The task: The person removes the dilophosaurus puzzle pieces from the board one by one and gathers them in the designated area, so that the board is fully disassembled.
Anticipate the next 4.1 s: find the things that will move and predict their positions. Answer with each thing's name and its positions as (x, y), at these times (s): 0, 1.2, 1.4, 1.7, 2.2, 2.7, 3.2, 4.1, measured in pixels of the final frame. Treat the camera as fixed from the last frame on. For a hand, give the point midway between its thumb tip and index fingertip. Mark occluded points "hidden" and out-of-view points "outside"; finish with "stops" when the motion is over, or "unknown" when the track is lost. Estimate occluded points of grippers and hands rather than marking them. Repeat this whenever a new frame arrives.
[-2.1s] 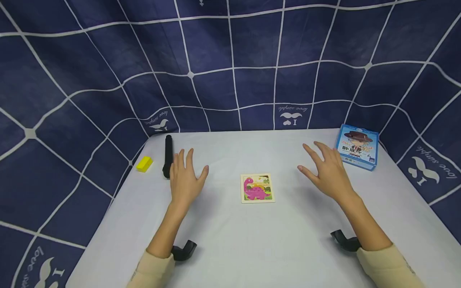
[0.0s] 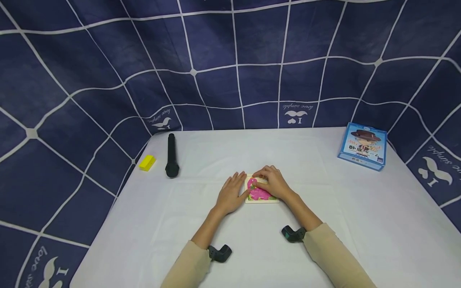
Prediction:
puzzle piece with pink dinosaur head: (252, 182) (252, 180) (253, 180) (253, 179) (258, 176) (294, 173) (294, 175) hidden
right hand: (251, 182) (252, 180) (252, 180) (252, 179) (259, 175) (295, 174) (296, 175) (275, 177)

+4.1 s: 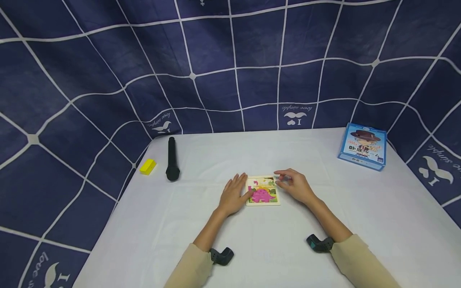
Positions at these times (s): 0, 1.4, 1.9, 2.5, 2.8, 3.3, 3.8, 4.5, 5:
cream puzzle piece with pink spot: (261, 182) (261, 182) (261, 182) (261, 180) (262, 180) (269, 177) (305, 171) (310, 176) (309, 176)
right hand: (275, 179) (260, 184) (261, 183) (260, 182) (261, 180) (270, 178) (306, 172) (312, 177) (305, 173)

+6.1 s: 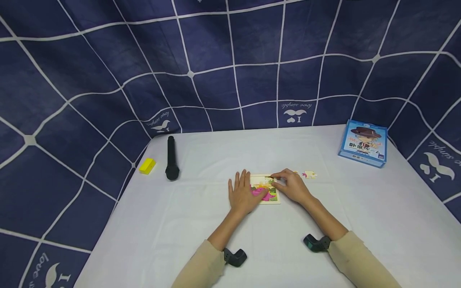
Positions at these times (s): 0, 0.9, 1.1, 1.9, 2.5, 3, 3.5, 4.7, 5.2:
corner puzzle piece with green foliage: (270, 180) (270, 180) (270, 180) (268, 179) (271, 177) (304, 171) (325, 173) stops
right hand: (270, 182) (269, 183) (269, 182) (268, 181) (272, 177) (307, 171) (329, 172) (320, 170) (283, 174)

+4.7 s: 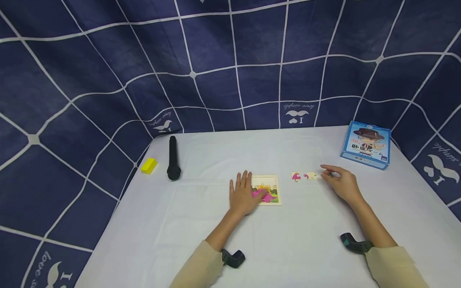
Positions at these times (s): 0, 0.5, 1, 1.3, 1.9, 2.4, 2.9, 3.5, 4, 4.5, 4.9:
pink and green puzzle piece: (255, 190) (255, 190) (255, 190) (255, 190) (254, 189) (254, 189) (255, 188) (267, 182) (292, 187) (297, 188) (297, 187)
left hand: (256, 183) (249, 184) (248, 188) stops
right hand: (322, 171) (285, 175) (256, 186) (254, 190) (255, 191) (255, 191) (255, 189) (269, 183) (294, 188) (300, 188) (301, 188)

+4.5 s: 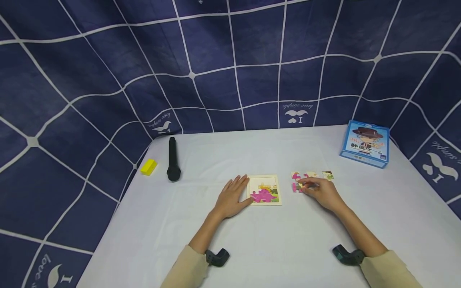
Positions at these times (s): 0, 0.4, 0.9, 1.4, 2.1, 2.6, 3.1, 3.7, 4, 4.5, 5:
pink and yellow puzzle piece: (264, 190) (264, 190) (264, 190) (264, 190) (264, 190) (264, 190) (263, 188) (262, 187) (263, 185) (287, 178) (313, 184)
right hand: (300, 188) (301, 187) (301, 187) (302, 187) (274, 188) (261, 189) (261, 190) (260, 187) (262, 185) (288, 177) (316, 183)

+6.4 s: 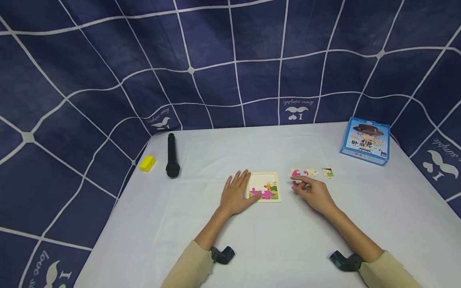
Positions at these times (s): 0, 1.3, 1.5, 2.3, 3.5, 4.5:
green and orange puzzle piece: (272, 187) (272, 186) (271, 187) (271, 187) (279, 179) (331, 185)
right hand: (292, 185) (273, 188) (274, 188) (272, 188) (283, 180) (336, 185)

